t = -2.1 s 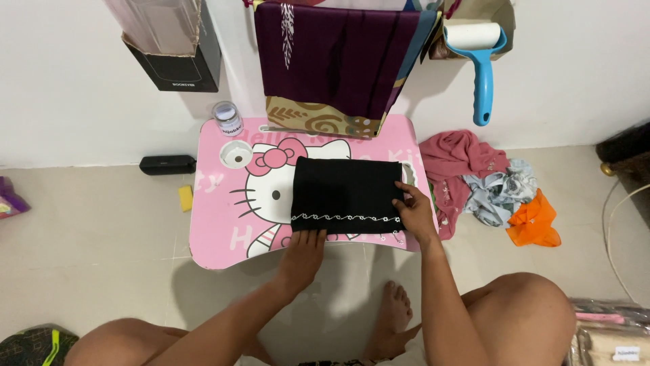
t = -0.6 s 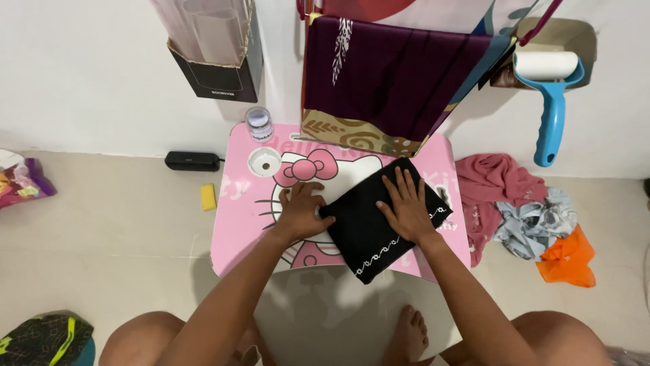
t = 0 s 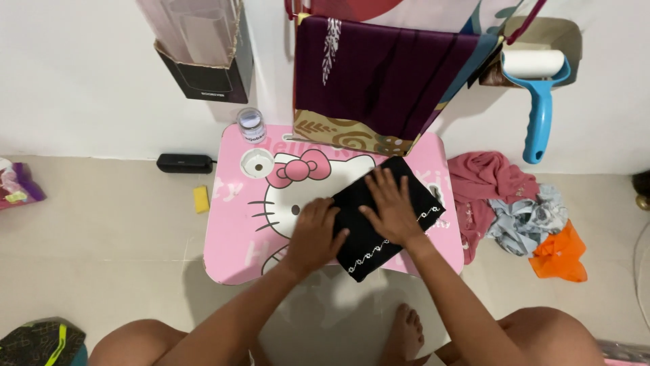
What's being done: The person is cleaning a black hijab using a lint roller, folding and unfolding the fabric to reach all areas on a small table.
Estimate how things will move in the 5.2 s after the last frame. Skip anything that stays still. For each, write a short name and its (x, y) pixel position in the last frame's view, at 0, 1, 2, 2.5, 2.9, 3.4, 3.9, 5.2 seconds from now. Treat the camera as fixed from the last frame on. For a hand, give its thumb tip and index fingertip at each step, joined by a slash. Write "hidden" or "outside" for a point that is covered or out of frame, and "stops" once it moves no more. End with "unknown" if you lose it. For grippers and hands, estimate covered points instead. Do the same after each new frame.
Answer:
black hijab with white embroidery: (380, 217) (365, 217) (347, 213) (347, 214) (354, 217) (351, 215) (352, 219) (351, 222)
blue lint roller: (539, 88) (539, 88) (539, 88) (537, 85) (597, 121) (368, 260) (342, 273) (344, 205)
left hand: (349, 230)/(338, 209) (352, 255)/(330, 215) (344, 264)/(327, 230) (361, 264)/(364, 244) (351, 263)/(339, 239) (308, 256)/(306, 252) (319, 269)/(323, 272) (333, 276)/(338, 277)
right hand: (360, 207)/(365, 177) (387, 241)/(396, 219) (558, 144)/(564, 136) (536, 110)/(524, 115) (579, 162)/(583, 145) (374, 281)/(369, 280) (349, 294)/(343, 288) (345, 218)/(345, 220)

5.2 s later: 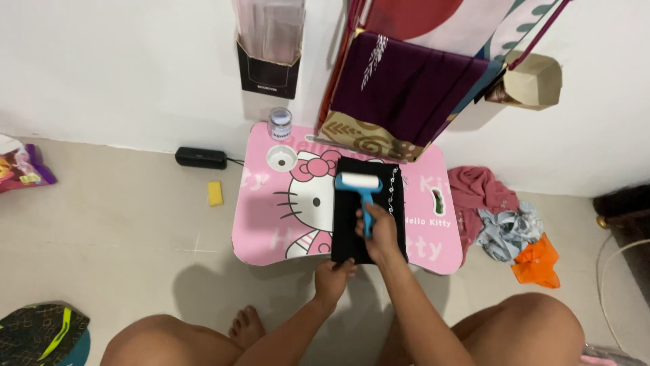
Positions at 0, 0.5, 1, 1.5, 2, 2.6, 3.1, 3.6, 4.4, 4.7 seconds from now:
black hijab with white embroidery: (369, 210) (371, 209) (369, 211) (371, 208) (359, 206) (340, 201) (336, 199) (343, 201) stops
blue lint roller: (365, 194) (355, 246) (356, 169) (374, 233) (395, 162) (349, 190) (404, 172) (347, 171) (368, 163) (406, 168)
left hand: (352, 258)/(354, 260) (347, 248)/(341, 271) (354, 248)/(357, 259) (362, 253)/(364, 261) (349, 233)/(348, 247) (322, 229)/(303, 208) (324, 229)/(304, 206) (320, 224)/(295, 201) (327, 228)/(298, 202) (327, 229)/(297, 202)
right hand: (366, 205)/(365, 207) (358, 261)/(356, 269) (354, 177)/(352, 181) (377, 249)/(372, 259) (397, 171)/(394, 171) (363, 195)/(351, 185) (418, 170)/(410, 165) (355, 171)/(345, 166) (379, 167)/(371, 160) (422, 171)/(414, 167)

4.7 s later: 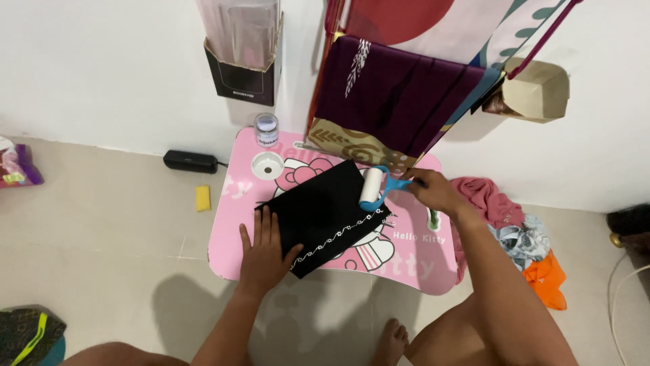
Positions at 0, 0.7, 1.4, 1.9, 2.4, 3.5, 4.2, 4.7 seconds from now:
black hijab with white embroidery: (324, 218) (324, 217) (323, 217) (325, 218) (324, 213) (325, 220) (325, 220) (317, 231)
blue lint roller: (391, 184) (384, 198) (359, 235) (379, 189) (373, 183) (563, 116) (537, 123) (537, 123)
left hand: (305, 245)/(276, 215) (307, 258)/(278, 218) (299, 250)/(278, 220) (320, 245)/(297, 213) (323, 248)/(295, 211) (314, 258)/(298, 216) (289, 267)/(327, 238) (283, 282)/(323, 251)
right hand: (410, 187)/(402, 182) (401, 198)/(392, 192) (376, 236)/(366, 227) (395, 195)/(389, 186) (385, 184)/(380, 178) (558, 142)/(565, 130) (552, 150)/(576, 141) (347, 286)/(346, 228)

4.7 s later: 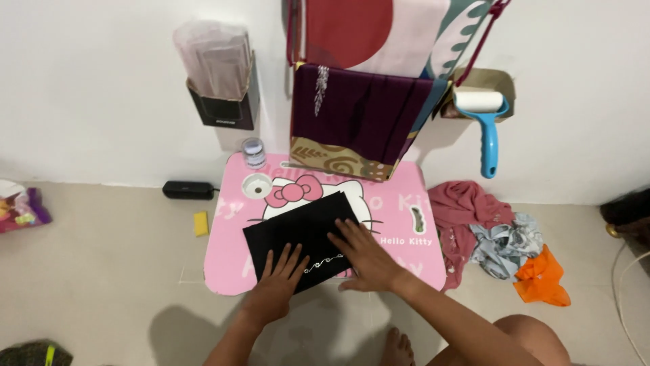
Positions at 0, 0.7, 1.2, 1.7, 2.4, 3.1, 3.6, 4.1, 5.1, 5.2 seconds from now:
black hijab with white embroidery: (302, 240) (314, 256) (333, 256) (327, 235) stops
blue lint roller: (486, 121) (486, 121) (486, 121) (486, 121) (486, 121) (486, 121) (497, 116) (346, 191) (314, 237) (310, 249)
left hand: (275, 293)/(307, 258) (269, 293)/(294, 273) (273, 227)/(278, 201) (305, 238)/(296, 217) (308, 241)/(295, 217) (296, 240)/(283, 211) (278, 227)/(272, 206) (278, 236)/(277, 220) (274, 235)/(272, 220) (280, 240)/(274, 222)
right hand: (334, 290)/(328, 234) (367, 285)/(351, 269) (373, 224)/(372, 203) (349, 224)/(352, 202) (346, 257)/(347, 226) (475, 161)/(503, 136) (495, 134)/(506, 121) (360, 200)/(353, 184) (327, 244)/(313, 231) (326, 256)/(313, 241)

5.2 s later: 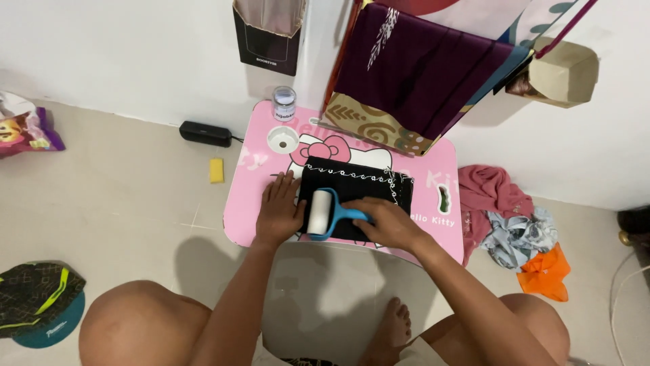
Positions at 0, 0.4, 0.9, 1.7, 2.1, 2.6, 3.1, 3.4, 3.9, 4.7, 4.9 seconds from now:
blue lint roller: (341, 212) (410, 225) (358, 217) (369, 186) (427, 194) (325, 207) (327, 176) (319, 226) (357, 211) (389, 210) (380, 225)
left hand: (306, 199)/(300, 178) (305, 200)/(303, 180) (315, 208)/(313, 186) (317, 207)/(313, 185) (322, 209)/(314, 184) (348, 266)/(345, 242) (328, 249)/(326, 248) (276, 196)/(285, 193) (320, 206)/(316, 186) (325, 210)/(314, 185) (325, 210)/(315, 186)
right hand: (357, 222)/(345, 205) (430, 236)/(416, 222) (372, 228)/(358, 212) (381, 196)/(372, 179) (444, 208)/(436, 191) (326, 222)/(326, 205) (327, 188)/(328, 172) (313, 251)/(315, 227) (370, 224)/(361, 204) (410, 221)/(396, 204) (399, 234)/(384, 220)

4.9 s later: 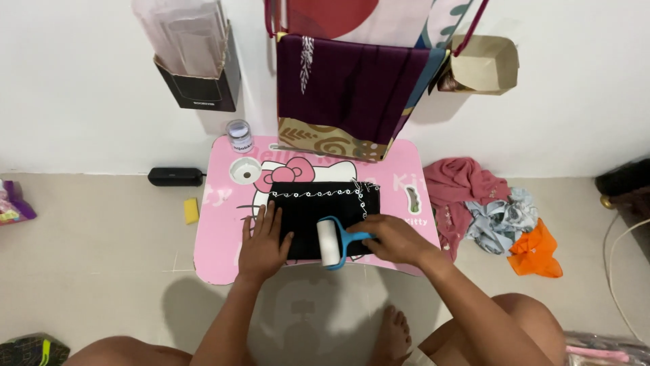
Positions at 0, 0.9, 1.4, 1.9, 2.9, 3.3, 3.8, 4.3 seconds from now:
blue lint roller: (348, 238) (528, 82) (501, 79) (486, 93) stops
left hand: (293, 232)/(281, 210) (288, 231)/(276, 207) (287, 234)/(277, 208) (291, 234)/(277, 206) (356, 271)/(346, 225) (378, 264)/(357, 219) (357, 247)/(353, 215) (357, 256)/(368, 226)
right hand: (365, 243)/(348, 232) (521, 115)/(549, 89) (495, 102)/(512, 84) (484, 117)/(505, 99) (358, 217)/(380, 212) (360, 215)/(369, 213) (375, 204)/(371, 202) (380, 238)/(362, 217)

